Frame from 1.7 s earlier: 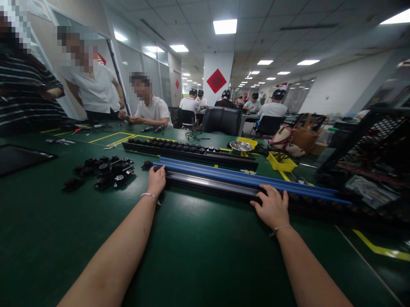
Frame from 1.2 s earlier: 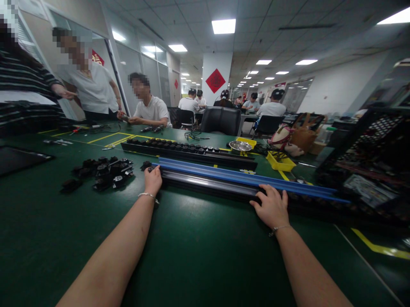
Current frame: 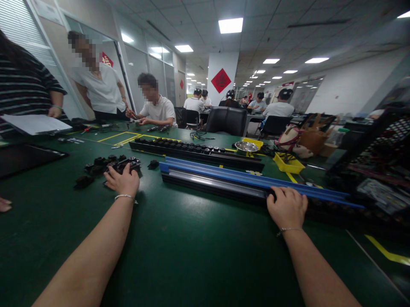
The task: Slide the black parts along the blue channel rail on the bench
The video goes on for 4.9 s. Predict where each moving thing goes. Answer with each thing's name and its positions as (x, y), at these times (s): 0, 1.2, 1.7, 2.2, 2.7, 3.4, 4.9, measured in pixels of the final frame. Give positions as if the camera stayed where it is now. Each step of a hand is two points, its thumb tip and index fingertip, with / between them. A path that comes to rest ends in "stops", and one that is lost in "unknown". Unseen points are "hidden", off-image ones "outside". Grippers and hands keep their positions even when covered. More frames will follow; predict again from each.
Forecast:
small black plastic part: (272, 195) (271, 193) (268, 192) (265, 193) (263, 193) (261, 193) (253, 191)
left hand: (133, 170)/(128, 165) (228, 200)/(225, 184) (230, 199)/(226, 183) (230, 198)/(230, 183) stops
right hand: (272, 195)/(272, 189) (271, 194)/(272, 189) (265, 192)/(269, 188) (262, 193)/(267, 190) (259, 192)/(265, 189) (258, 192)/(262, 189) (254, 194)/(255, 187)

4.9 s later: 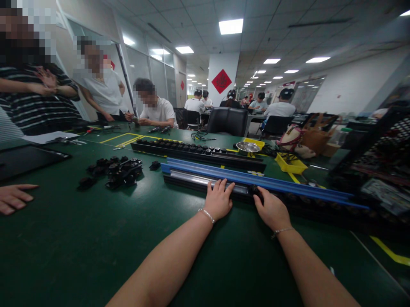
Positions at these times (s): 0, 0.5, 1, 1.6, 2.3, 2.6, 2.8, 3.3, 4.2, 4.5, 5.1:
small black plastic part: (256, 192) (254, 191) (252, 190) (247, 190) (244, 189) (242, 188) (241, 187) (236, 186) (234, 186) (233, 185) (229, 184)
right hand: (257, 195)/(258, 188) (255, 196)/(255, 188) (253, 196)/(253, 187) (251, 197)/(252, 190) (248, 199)/(247, 193) (248, 200)/(245, 193) (246, 201)/(244, 192) (246, 203)/(239, 192) (249, 201)/(248, 195) stops

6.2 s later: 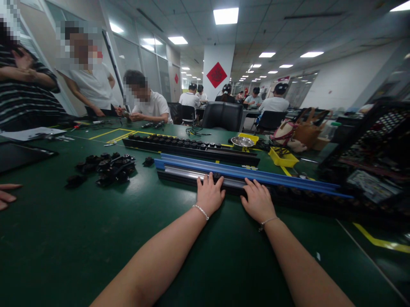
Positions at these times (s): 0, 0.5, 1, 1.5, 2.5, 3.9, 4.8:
small black plastic part: (217, 177) (214, 176) (212, 176) (210, 175) (205, 175) (199, 173) (193, 172)
left hand: (225, 190)/(222, 176) (225, 188)/(219, 176) (225, 186)/(218, 175) (223, 186)/(215, 174) (219, 185)/(211, 173) (206, 177)/(205, 172) (200, 175)/(199, 170)

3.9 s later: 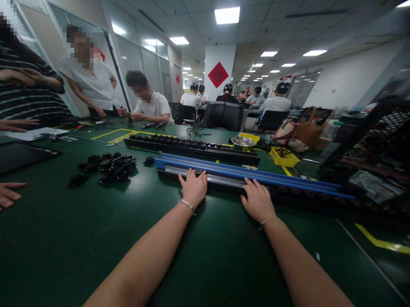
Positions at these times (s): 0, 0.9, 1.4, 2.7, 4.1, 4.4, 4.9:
small black plastic part: (199, 173) (193, 172) (192, 172) (187, 171) (182, 169) stops
left hand: (206, 176)/(205, 172) (200, 175)/(199, 170) (198, 174)/(198, 169) (193, 172)/(193, 169) (188, 170)/(188, 168) (187, 170)/(187, 168) (184, 169)/(184, 168)

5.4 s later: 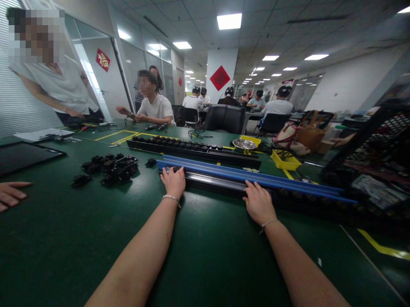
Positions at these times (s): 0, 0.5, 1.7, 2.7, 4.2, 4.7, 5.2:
small black plastic part: (177, 170) (175, 169) (168, 168) (165, 167) hidden hidden hidden
left hand: (182, 171)/(182, 169) (180, 170)/(180, 169) (173, 167)/(174, 167) (171, 167)/(173, 166) unknown
right hand: (246, 196)/(243, 193) (246, 194)/(244, 194) (246, 194)/(245, 194) (249, 194)/(246, 195) (248, 195)/(246, 194) (268, 189)/(269, 183) (279, 194)/(279, 182)

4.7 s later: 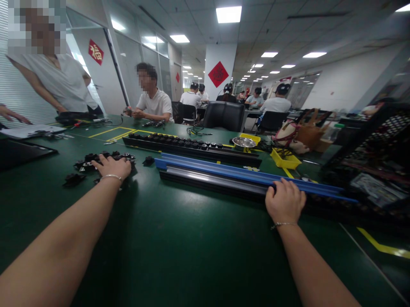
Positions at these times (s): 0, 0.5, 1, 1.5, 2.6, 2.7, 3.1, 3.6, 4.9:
small black plastic part: (274, 188) (278, 190) (276, 189) (276, 189) (271, 187) (270, 187) (269, 187) (270, 189) (264, 188)
left hand: (129, 162)/(123, 162) (133, 163)/(128, 160) (199, 172)/(197, 160) (231, 192)/(229, 181) (227, 194)/(229, 183) stops
right hand: (271, 189)/(271, 182) (282, 194)/(282, 181) (279, 192)/(277, 182) (277, 192)/(279, 184) (273, 190)/(271, 183) (272, 190)/(271, 183) (269, 190)/(269, 182) (269, 191)/(272, 183) (263, 189)/(265, 183)

